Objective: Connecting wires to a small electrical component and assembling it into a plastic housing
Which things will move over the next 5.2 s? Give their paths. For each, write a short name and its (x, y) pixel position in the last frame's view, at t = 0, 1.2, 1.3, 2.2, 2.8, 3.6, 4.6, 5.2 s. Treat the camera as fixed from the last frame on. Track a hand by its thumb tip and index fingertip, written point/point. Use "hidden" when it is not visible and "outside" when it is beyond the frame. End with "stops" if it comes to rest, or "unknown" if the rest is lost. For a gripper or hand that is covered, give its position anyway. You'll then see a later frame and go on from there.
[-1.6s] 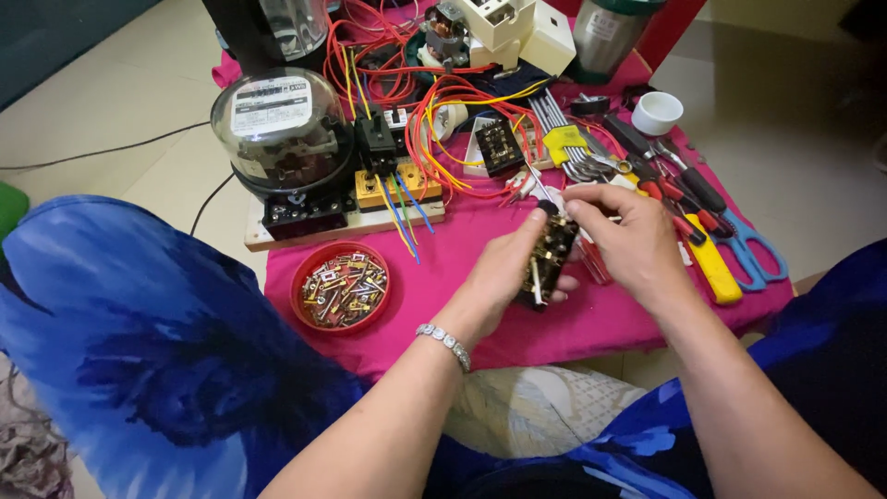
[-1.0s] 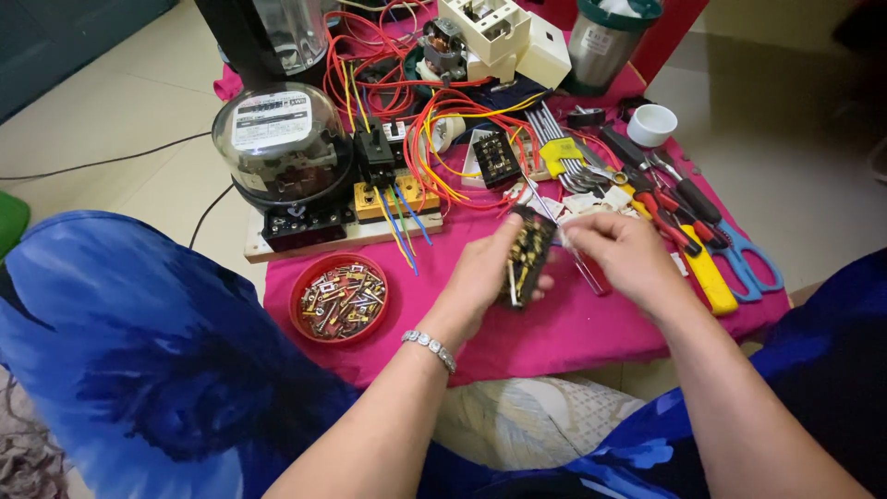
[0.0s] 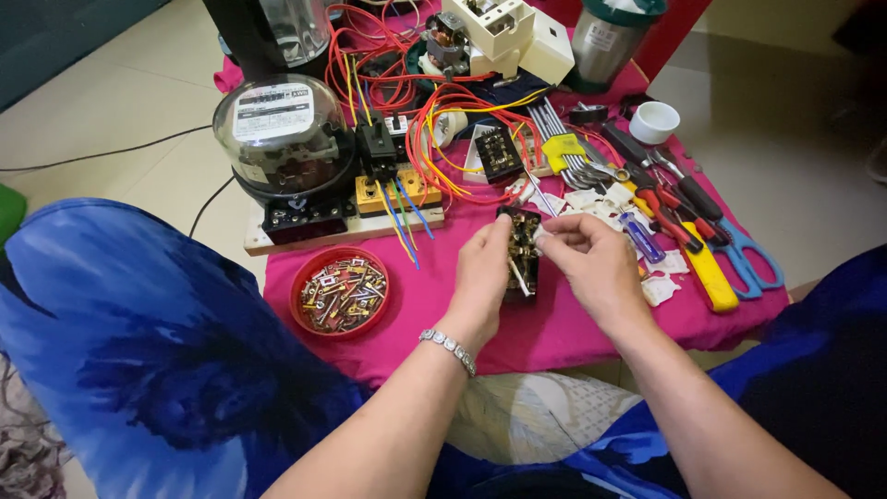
black terminal block with brass contacts: (520, 254) (515, 256) (514, 256) (511, 250) (504, 253) (498, 247) (502, 238) (520, 246)
small white wipe wad: (539, 236) (532, 241) (530, 241) (536, 243) (518, 260) (508, 267) (512, 259) (541, 230)
left hand: (507, 221)/(519, 235) (505, 222)/(519, 237) (505, 220)/(519, 240) (495, 217)/(508, 235) (493, 218)/(507, 230) (485, 213)/(500, 222) (491, 204)/(502, 209) (512, 208)/(521, 212)
right hand: (538, 242)/(545, 228) (536, 250)/(534, 235) (536, 252)/(533, 236) (539, 245)/(538, 238) (526, 263)/(527, 251) (516, 275)/(514, 264) (522, 266)/(516, 256) (548, 234)/(548, 222)

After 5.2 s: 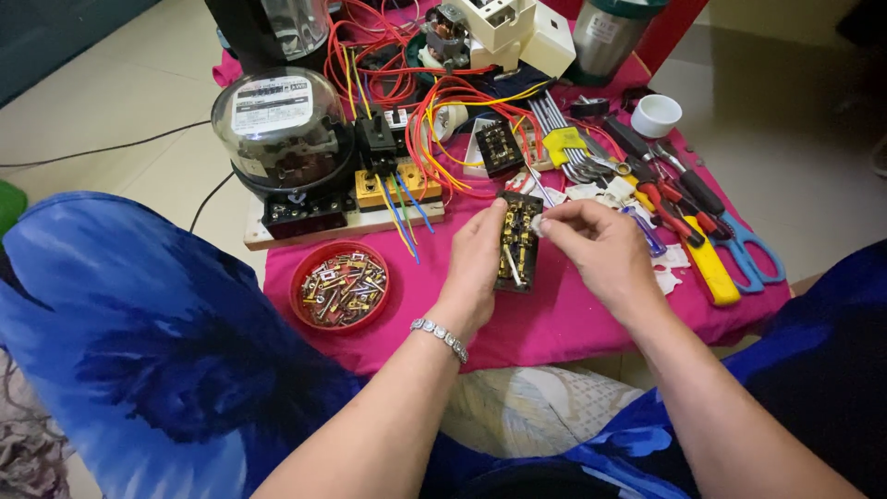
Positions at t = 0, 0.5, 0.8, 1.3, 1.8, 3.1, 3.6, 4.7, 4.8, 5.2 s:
black terminal block with brass contacts: (517, 241) (508, 227) (512, 214) (519, 220) stops
small white wipe wad: (538, 225) (555, 217) (580, 208) (555, 220) (547, 233) (549, 230) (545, 232) (528, 240) (539, 235) (525, 243)
left hand: (509, 203)/(518, 207) (480, 201)/(484, 204) (498, 211)/(479, 207) (539, 235)/(508, 201) (545, 251)/(512, 203) (541, 238)/(516, 203) (540, 235)/(515, 202) (503, 199)/(508, 188) stops
right hand: (545, 229)/(545, 217) (562, 219)/(563, 212) (587, 207)/(590, 201) (561, 222)/(567, 221) (547, 236)/(551, 233) (550, 234)/(553, 236) (549, 235)/(551, 235) (530, 242)/(531, 242) (542, 237)/(544, 238) (529, 244)/(530, 245)

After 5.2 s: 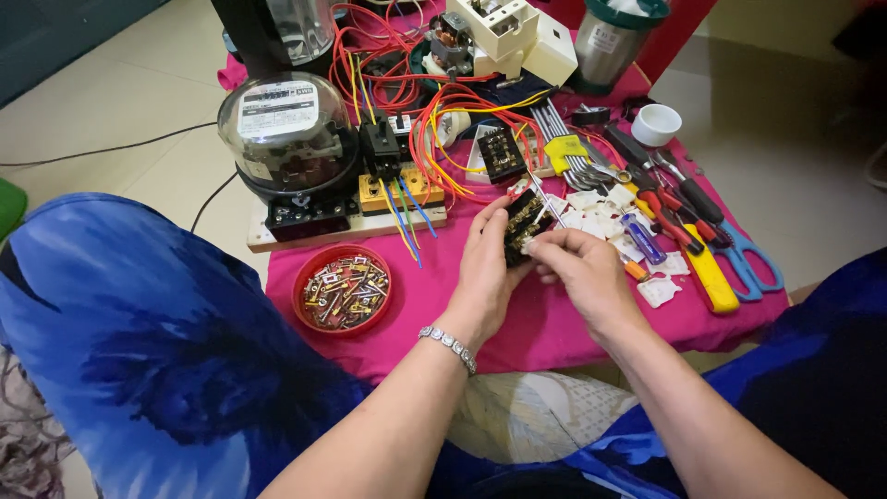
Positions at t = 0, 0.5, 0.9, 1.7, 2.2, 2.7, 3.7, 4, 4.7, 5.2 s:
black terminal block with brass contacts: (524, 226) (525, 227) (526, 226) (530, 212) (533, 215) (525, 210) (531, 221) (513, 212) (510, 197) (509, 198)
small white wipe wad: (527, 245) (526, 247) (525, 249) (540, 228) (533, 234) (544, 225) (549, 227) (524, 240) (519, 244) (515, 242)
left hand: (502, 203)/(508, 191) (503, 206)/(506, 194) (502, 206)/(507, 194) (514, 208)/(513, 186) (516, 211)/(515, 186) (501, 204)/(504, 182) (511, 210)/(512, 193) (489, 204)/(490, 188) stops
right hand: (531, 246)/(532, 248) (531, 248)/(531, 250) (530, 250)/(528, 249) (546, 232)/(550, 226) (541, 237)/(546, 231) (559, 223)/(555, 227) (554, 231)/(559, 223) (531, 244)/(532, 238) (527, 246)/(530, 239) (519, 250)/(520, 242)

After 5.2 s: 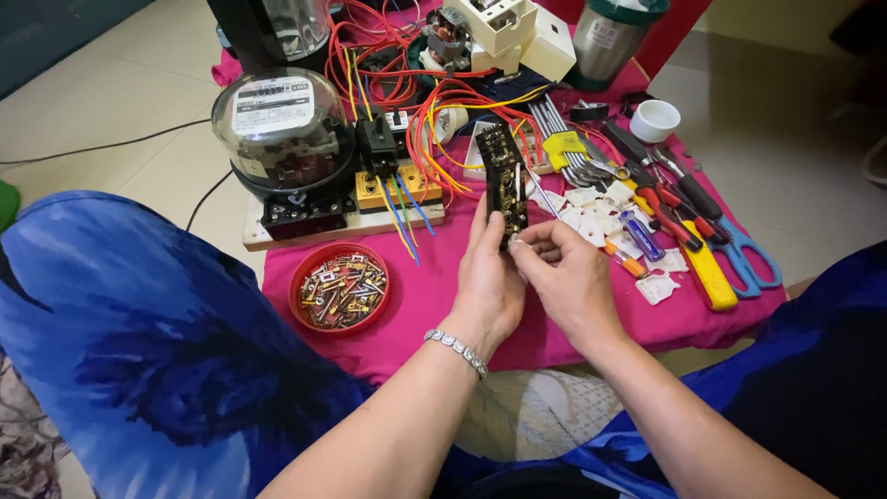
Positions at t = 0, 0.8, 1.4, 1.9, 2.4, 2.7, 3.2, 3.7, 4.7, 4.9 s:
black terminal block with brass contacts: (507, 198) (498, 206) (505, 231) (539, 247) (511, 230) (551, 247) (544, 247) (539, 242) (544, 257) (534, 247)
small white wipe wad: (513, 243) (532, 239) (526, 242) (566, 211) (518, 235) (580, 201) (567, 206) (572, 216) (551, 216) (550, 220)
left hand: (495, 211)/(481, 188) (476, 208)/(472, 190) (483, 222)/(487, 210) (543, 227)/(525, 222) (502, 203)/(502, 218) (556, 223)/(539, 219) (570, 255)/(541, 222) (542, 214)/(554, 227) (538, 222)/(541, 206) (516, 216)/(526, 201)
right hand: (517, 250)/(518, 242) (540, 242)/(541, 239) (530, 246)/(532, 235) (572, 218)/(572, 207) (523, 238)/(522, 226) (592, 200)/(589, 193) (577, 208)/(573, 199) (578, 218)/(577, 216) (553, 223)/(555, 216) (556, 227)/(557, 221)

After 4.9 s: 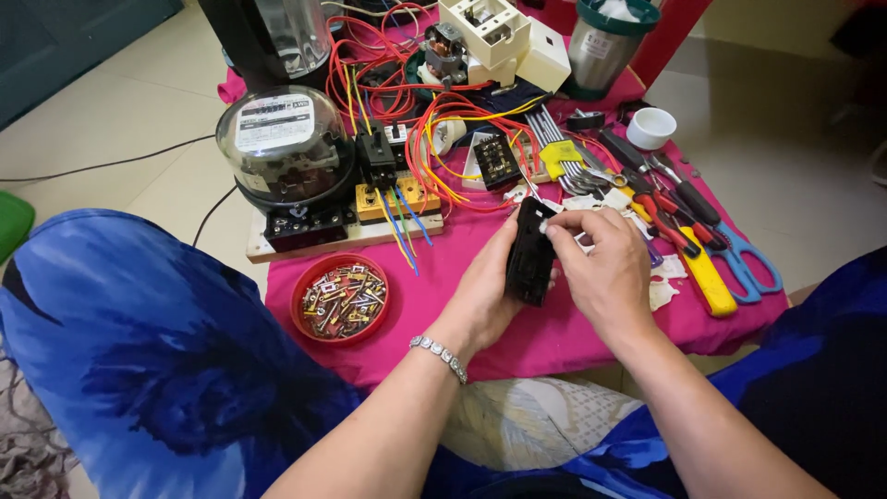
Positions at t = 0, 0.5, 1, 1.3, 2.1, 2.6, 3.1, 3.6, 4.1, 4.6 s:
small white wipe wad: (545, 226) (554, 222) (561, 224) (547, 223) (556, 225) (549, 234) (540, 234) (535, 241) (526, 251) (531, 245)
left hand: (512, 222)/(523, 207) (532, 227)/(541, 213) (528, 231)/(536, 218) (525, 225)/(531, 212) (534, 233)/(539, 219) (533, 230)/(537, 207) (531, 240)/(538, 220) (523, 233)/(530, 213) (510, 225)/(516, 204) (518, 228)/(524, 212)
right hand: (551, 232)/(552, 227) (558, 225)/(566, 219) (561, 233)/(573, 228) (554, 234)/(553, 221) (565, 234)/(567, 227) (554, 240)/(554, 235) (547, 244)/(545, 234) (538, 249)/(539, 234) (532, 257)/(532, 248) (537, 249)/(539, 242)

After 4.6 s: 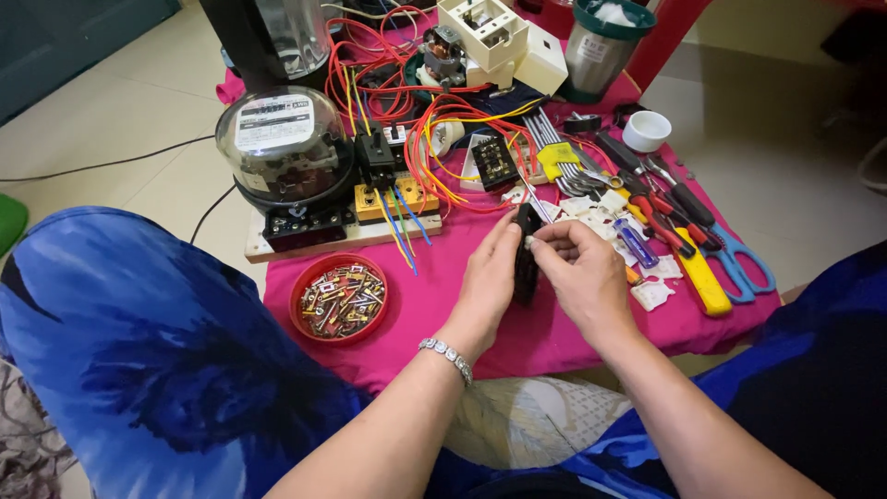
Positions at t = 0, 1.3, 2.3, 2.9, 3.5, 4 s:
black terminal block with brass contacts: (525, 255) (521, 248) (524, 254) (525, 256) (524, 252) (510, 244)
small white wipe wad: (529, 243) (522, 249) (528, 248) (527, 248) (516, 251) (507, 255)
left hand: (517, 226)/(523, 210) (515, 227)/(517, 205) (520, 228)/(521, 207) (519, 232)/(525, 214) (526, 230)/(525, 207) (501, 214)/(504, 203)
right hand: (535, 247)/(537, 239) (523, 257)/(522, 249) (534, 256)/(537, 245) (530, 249)/(528, 240) (527, 251)/(524, 244) (508, 263)/(510, 251)

